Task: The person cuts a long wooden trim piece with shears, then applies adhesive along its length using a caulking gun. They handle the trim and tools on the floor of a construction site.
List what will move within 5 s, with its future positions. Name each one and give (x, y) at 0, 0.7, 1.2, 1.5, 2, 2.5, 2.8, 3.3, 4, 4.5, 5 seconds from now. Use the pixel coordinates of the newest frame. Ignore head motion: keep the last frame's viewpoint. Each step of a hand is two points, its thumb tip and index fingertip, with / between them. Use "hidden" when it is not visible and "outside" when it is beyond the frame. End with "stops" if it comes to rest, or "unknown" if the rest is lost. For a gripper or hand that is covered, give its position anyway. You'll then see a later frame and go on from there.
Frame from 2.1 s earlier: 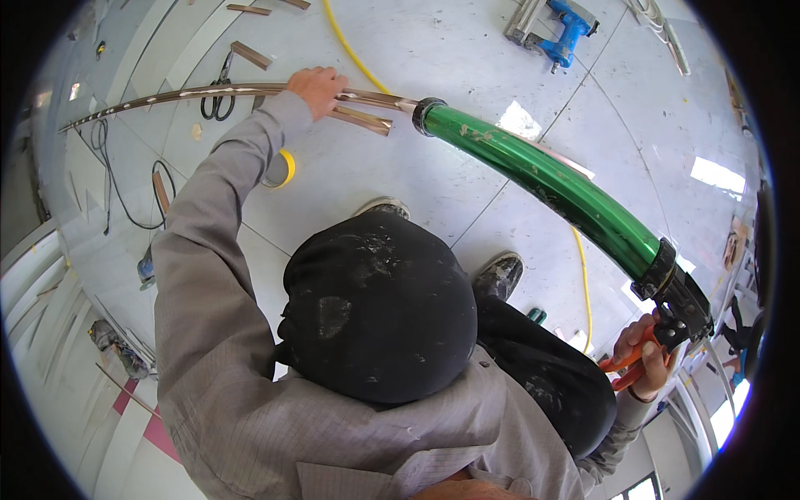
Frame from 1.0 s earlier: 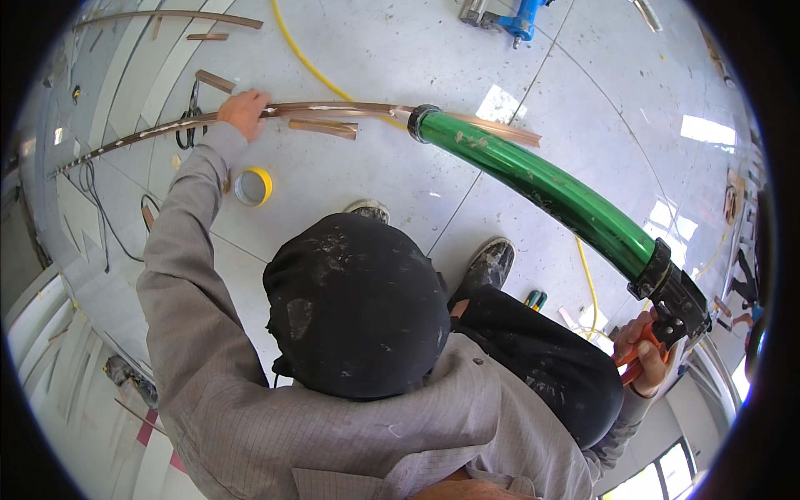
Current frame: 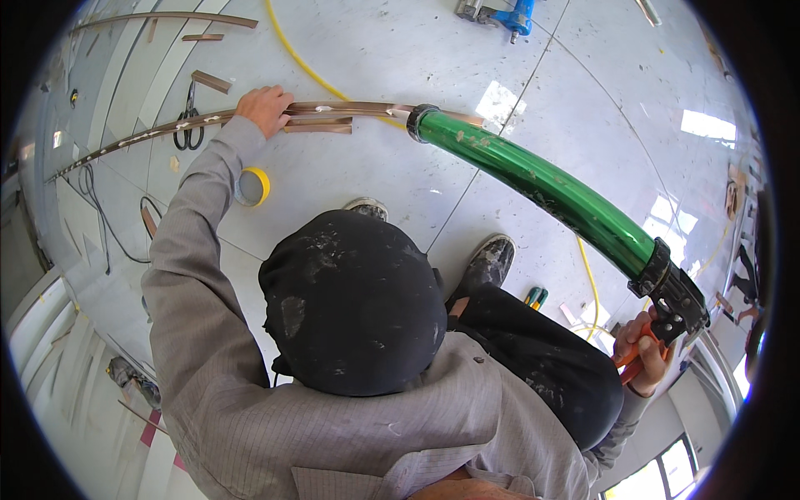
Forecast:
long copper-brown trim strip: (231, 115) (256, 113) (256, 114) (257, 115) (256, 113) (257, 112) (259, 112) (258, 111) (254, 100) (216, 81) (286, 116)
green caulking gun with orange handle: (570, 203) (600, 211) (600, 209) (606, 219) (605, 224) (608, 228) (604, 231) (617, 234) (721, 328) (682, 174) (642, 142)
left hand: (283, 117)/(283, 104) (280, 119)/(281, 103) (279, 120)/(281, 104) (278, 123)/(280, 106) (276, 121)/(279, 105) (277, 121)/(280, 105) (278, 119)/(280, 105) (279, 119)/(280, 104) (262, 108)/(258, 95) (238, 87)/(237, 70) (343, 122)/(340, 106)
right hand: (645, 341)/(649, 306) (667, 347)/(661, 310) (663, 346)/(655, 316) (661, 356)/(656, 328) (659, 348)/(651, 328) (657, 344)/(650, 324) (652, 342)/(641, 326) (673, 359)/(652, 342) (698, 353)/(696, 342) (661, 223)/(655, 231) (579, 239)/(574, 247)

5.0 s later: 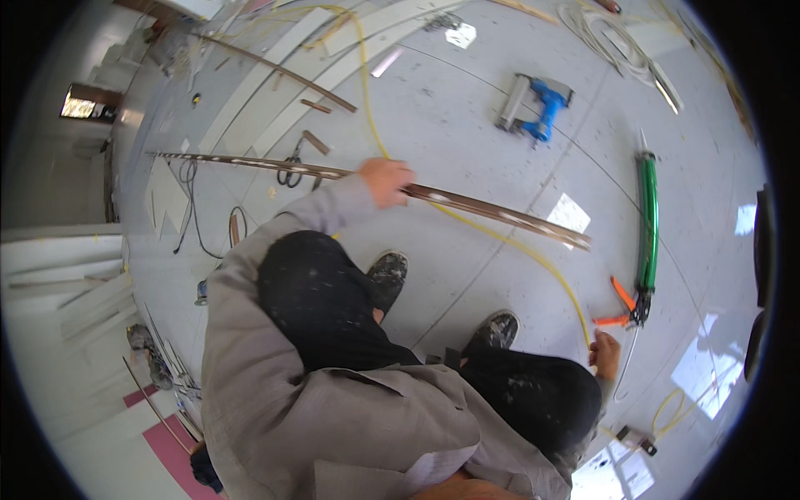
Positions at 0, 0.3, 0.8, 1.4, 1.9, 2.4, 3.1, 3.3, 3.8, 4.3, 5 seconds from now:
long copper-brown trim strip: (369, 182) (357, 166) (365, 136) (423, 143) (397, 147) (420, 184) (513, 251) (576, 220) (555, 192) outside hidden
yellow tape roll: (332, 227) (332, 227) (332, 227) (332, 227) (332, 227) (345, 228) (255, 161) (269, 122) (296, 98) (139, 5) hidden
left hand: (405, 197)/(406, 185) (521, 213)/(518, 208) (534, 187)/(528, 182) (293, 237)/(296, 225) (249, 245)/(262, 225) (340, 235)/(335, 218) (239, 115)/(255, 104) (261, 80)/(281, 71) (233, 113)/(248, 113) unknown
right hand: (595, 329)/(591, 338) (466, 231)/(463, 220) (499, 150)/(490, 142) (640, 222)/(626, 192) (624, 214)/(611, 186) (664, 277)/(659, 254) (732, 292)/(723, 273) (738, 309)/(733, 286) (749, 271)/(742, 258) outside/(459, 476) unknown

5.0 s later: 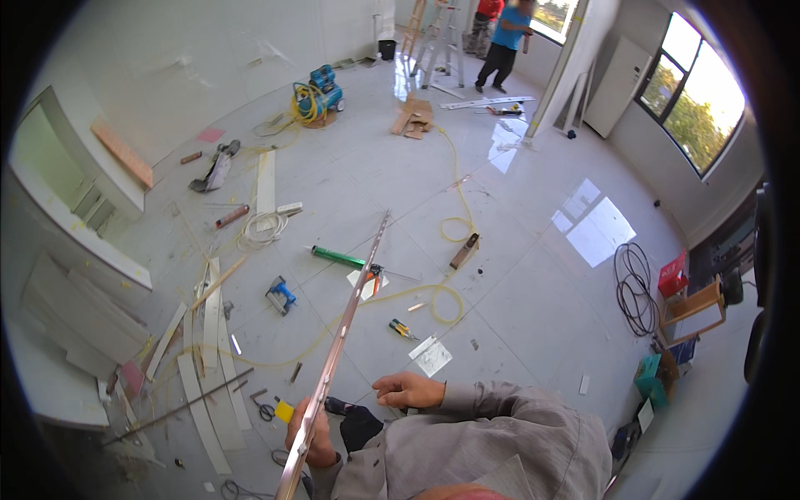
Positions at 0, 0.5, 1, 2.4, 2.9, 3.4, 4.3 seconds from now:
long copper-brown trim strip: (314, 406) (327, 490) outside outside hidden hidden hidden
yellow tape roll: (285, 411) (301, 492) outside outside hidden hidden hidden
left hand: (316, 411)/(303, 402) (334, 485)/(318, 480) outside outside unknown
right hand: (378, 401)/(369, 390) (379, 466)/(368, 454) outside outside outside unknown

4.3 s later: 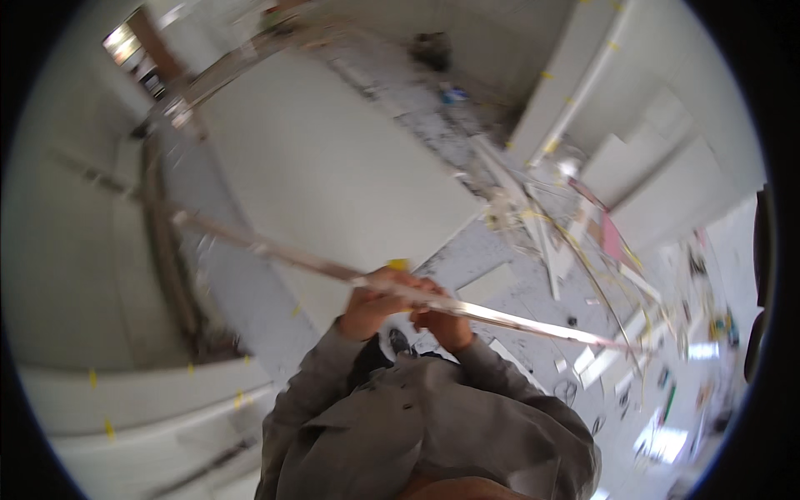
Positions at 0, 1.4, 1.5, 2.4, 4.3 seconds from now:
long copper-brown trim strip: (375, 284) (248, 63) (240, 62) (204, 32) (179, 34)
yellow tape roll: (398, 265) (252, 34) (242, 33) (206, 21) (174, 32)
left hand: (394, 300)/(403, 282) (250, 41)/(257, 37) (241, 39)/(247, 35) (212, 21)/(211, 20) (173, 32)/(175, 33)
right hand: (428, 291)/(405, 287) (286, 90)/(295, 90) (278, 84)/(284, 85) (247, 21)/(244, 20) (207, 23)/(208, 27)

